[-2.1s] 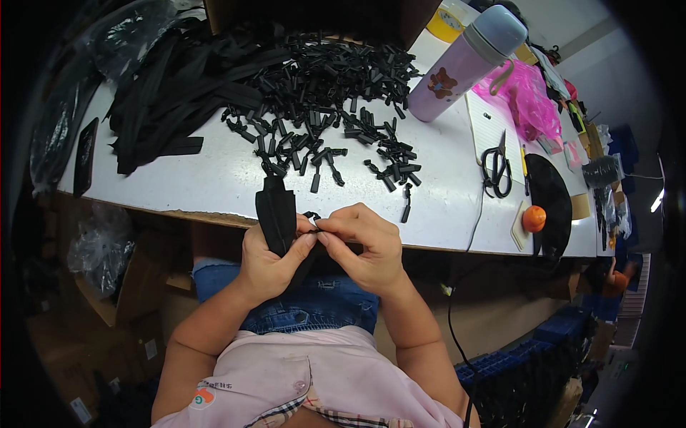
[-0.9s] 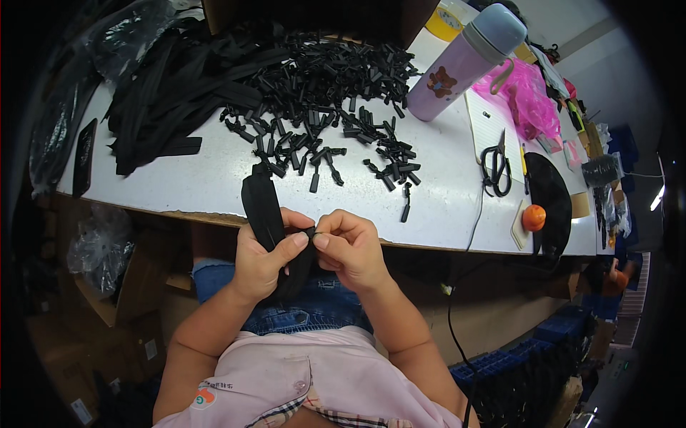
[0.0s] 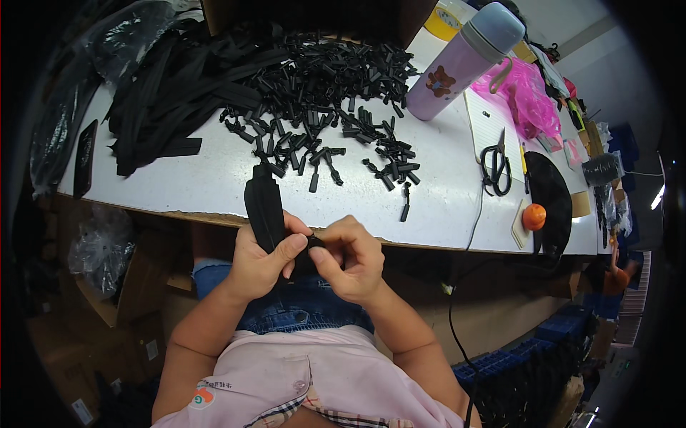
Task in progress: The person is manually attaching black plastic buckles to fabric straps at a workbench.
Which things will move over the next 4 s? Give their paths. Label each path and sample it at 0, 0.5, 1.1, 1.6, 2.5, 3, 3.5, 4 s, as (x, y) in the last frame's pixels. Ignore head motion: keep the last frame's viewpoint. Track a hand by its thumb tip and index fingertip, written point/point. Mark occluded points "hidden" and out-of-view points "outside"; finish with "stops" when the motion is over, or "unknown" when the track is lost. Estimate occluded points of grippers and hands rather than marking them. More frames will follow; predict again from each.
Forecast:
bundle of black fabric straps: (268, 219) (290, 220) (282, 227) (274, 253) (286, 226) (268, 224) stops
black plastic zipper slider: (336, 173) (336, 173) (336, 173) (336, 173) (321, 214) (315, 220) hidden hidden
left hand: (302, 239)/(306, 234) (305, 236)/(307, 240) (309, 252)/(307, 244) (308, 251)/(309, 244) (312, 241)/(310, 233) (306, 234)/(304, 220) (307, 242)/(313, 231) (307, 239)/(311, 229)
right hand: (317, 247)/(319, 240) (303, 249)/(303, 233) (317, 251)/(319, 245) (318, 246)/(312, 244) (331, 240)/(325, 229) (317, 238)/(319, 232) (322, 245)/(322, 243) (321, 241)/(320, 238)

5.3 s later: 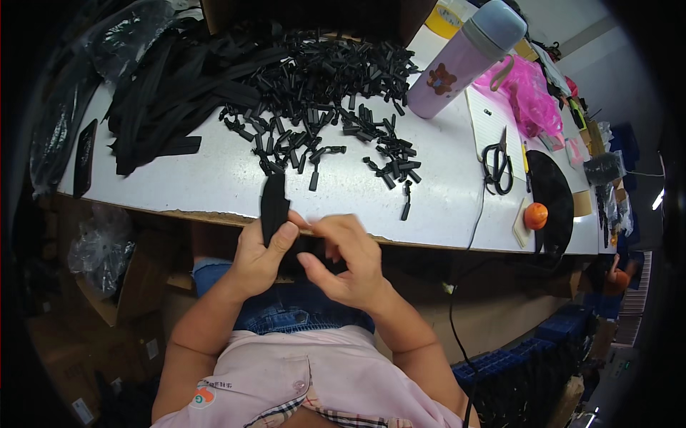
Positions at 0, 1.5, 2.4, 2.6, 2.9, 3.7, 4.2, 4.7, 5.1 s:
bundle of black fabric straps: (275, 216) (276, 218) (283, 225) (287, 229) (283, 230) (274, 228) (272, 225) (270, 224) (258, 220)
black plastic zipper slider: hidden hidden (346, 215) (324, 230) (323, 227) hidden hidden hidden hidden
small cluster of black zipper sliders: (397, 167) (354, 181) stops
left hand: (296, 229)/(300, 230) (302, 232)/(308, 234) (317, 237)/(317, 233) (319, 243)/(318, 236) (316, 245)/(317, 240) (312, 248)/(317, 236) (309, 243)/(313, 230) (308, 251)/(313, 241) (297, 236)/(299, 239)
right hand: (302, 255)/(307, 231) (353, 211)/(366, 176) (353, 227)/(354, 220) (338, 245)/(334, 233) (333, 244)/(326, 232) (323, 247)/(325, 244) (320, 245)/(323, 240) (319, 252)/(321, 244) (306, 275)/(310, 263)

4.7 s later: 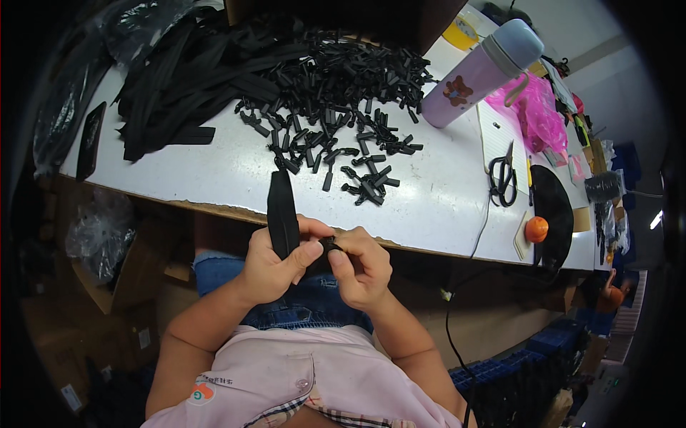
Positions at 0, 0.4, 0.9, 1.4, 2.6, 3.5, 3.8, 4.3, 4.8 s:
bundle of black fabric straps: (283, 221) (270, 216) (284, 226) (280, 255) (295, 227) (280, 218) (282, 223) (285, 233) (290, 234)
black plastic zipper slider: hidden hidden hidden hidden (332, 224) (326, 222) (325, 229) (325, 239) hidden
left hand: (320, 251)/(325, 240) (310, 235)/(311, 238) (319, 262)/(320, 239) (319, 254)/(320, 248) (326, 246)/(326, 239) (319, 241)/(323, 229) (317, 244)/(322, 231) (324, 255)/(322, 244) (321, 256)/(322, 247)
right hand: (329, 252)/(333, 244) (315, 274)/(319, 262) (323, 254)/(327, 238) (329, 254)/(327, 252) (342, 245)/(340, 234) (328, 244)/(326, 243) (331, 247)/(325, 247) (332, 252)/(336, 242) (332, 255)/(338, 247)

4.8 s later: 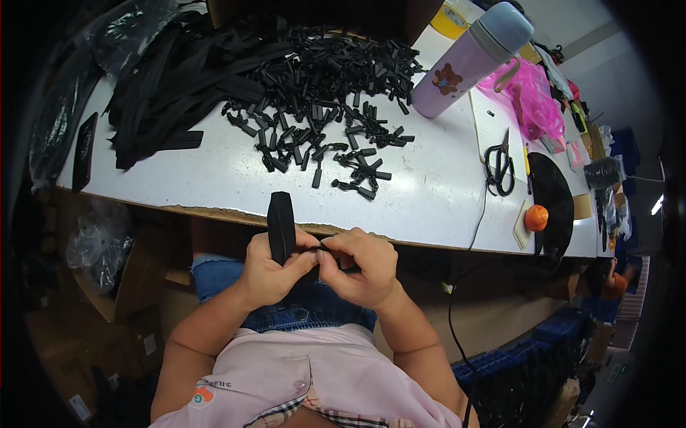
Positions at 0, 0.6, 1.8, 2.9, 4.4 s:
bundle of black fabric straps: (282, 233) (267, 220) (281, 222) (268, 224) (293, 219)
black plastic zipper slider: (343, 185) (343, 185) hidden (314, 223) hidden
left hand: (314, 254)/(315, 245) (298, 234)/(301, 236) (307, 232)/(315, 230) (309, 239)/(310, 223) (308, 239)/(314, 215)
right hand: (324, 252)/(330, 244) (306, 271)/(314, 261) (345, 192)/(346, 187) (321, 241)/(325, 235) (306, 250)/(311, 231)

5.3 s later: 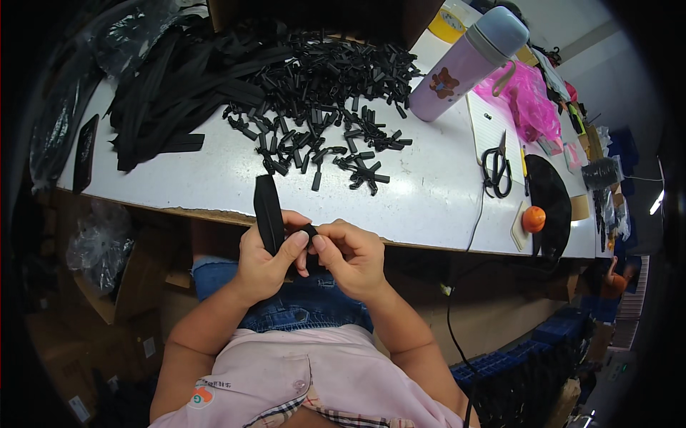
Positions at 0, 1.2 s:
bundle of black fabric straps: (270, 221) (284, 230)
black plastic zipper slider: (357, 183) (328, 223)
left hand: (303, 237)/(307, 231) (318, 242)/(317, 234)
right hand: (316, 242)/(315, 241) (336, 242)/(331, 232)

